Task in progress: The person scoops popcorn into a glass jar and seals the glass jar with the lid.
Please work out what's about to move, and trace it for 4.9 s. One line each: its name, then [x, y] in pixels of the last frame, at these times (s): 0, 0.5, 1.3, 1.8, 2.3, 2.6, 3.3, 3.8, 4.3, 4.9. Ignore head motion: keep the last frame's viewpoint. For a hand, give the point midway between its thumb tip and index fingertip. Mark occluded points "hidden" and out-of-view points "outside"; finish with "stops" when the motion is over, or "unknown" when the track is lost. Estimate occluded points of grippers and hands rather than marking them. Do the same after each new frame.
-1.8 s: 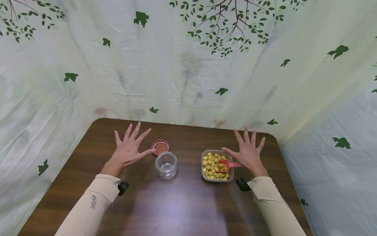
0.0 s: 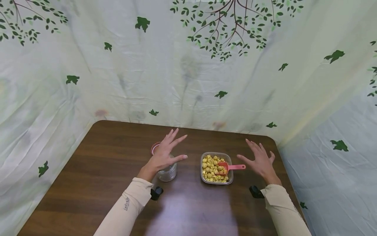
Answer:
left hand: [181, 145] [192, 153] [197, 163] [198, 165] [198, 169] [200, 171] stops
right hand: [237, 147] [239, 152] [240, 158] [239, 161] [236, 163] [235, 164] [234, 164] [234, 164] [232, 165] [231, 165]

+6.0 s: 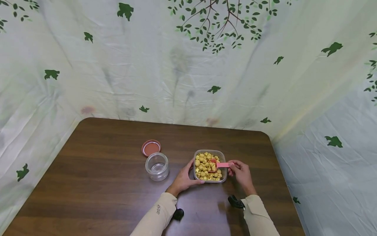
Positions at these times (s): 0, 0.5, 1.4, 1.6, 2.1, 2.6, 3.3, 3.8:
pink plastic scoop: [216, 165] [217, 165] [219, 166] [219, 166] [220, 165] [222, 164] stops
right hand: [224, 163] [225, 163] [228, 164] [228, 164] [229, 165] [231, 164] stops

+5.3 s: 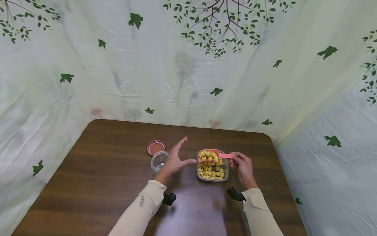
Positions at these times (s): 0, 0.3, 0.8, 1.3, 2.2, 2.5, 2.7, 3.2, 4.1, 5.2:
pink plastic scoop: [215, 156] [212, 155] [205, 153] [198, 152] [190, 152] [188, 152] [186, 153] [182, 154] [176, 154] [174, 153]
left hand: [186, 149] [178, 145] [162, 146] [151, 153] [152, 161] [153, 163] stops
right hand: [226, 154] [223, 152] [216, 150] [210, 148] [202, 148] [200, 148] [198, 149] [193, 150] [188, 147] [183, 145]

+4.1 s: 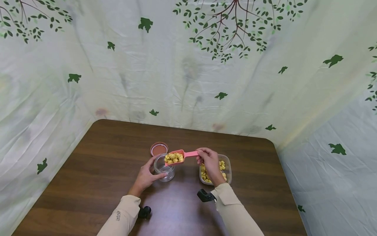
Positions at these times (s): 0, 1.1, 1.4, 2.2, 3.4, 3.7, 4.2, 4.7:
pink plastic scoop: [180, 157] [178, 156] [177, 156] [177, 155] [181, 153] [186, 152] [197, 149] [208, 146]
left hand: [159, 164] [159, 164] [159, 164] [159, 164] [159, 162] [160, 158] [168, 151] [180, 149]
right hand: [192, 150] [188, 147] [186, 147] [185, 146] [192, 145] [197, 144] [208, 143] [219, 142]

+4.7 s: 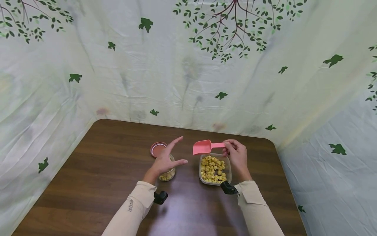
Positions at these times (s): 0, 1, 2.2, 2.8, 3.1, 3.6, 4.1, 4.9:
pink plastic scoop: [207, 146] [223, 149] [230, 162] [230, 167] stops
left hand: [180, 149] [193, 155] [198, 166] [198, 171] stops
right hand: [219, 142] [236, 146] [243, 159] [243, 165] [242, 166] [243, 168] [242, 166] [238, 163]

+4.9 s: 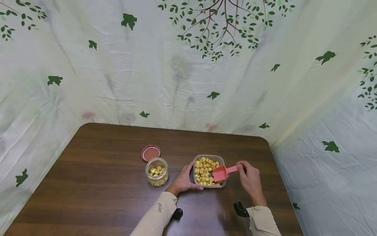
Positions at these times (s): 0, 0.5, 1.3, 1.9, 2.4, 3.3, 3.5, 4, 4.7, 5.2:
pink plastic scoop: [224, 172] [222, 172] [220, 176] [219, 177] [218, 178] [216, 178] stops
right hand: [232, 164] [229, 165] [228, 167] [229, 170] [229, 173] [226, 175] stops

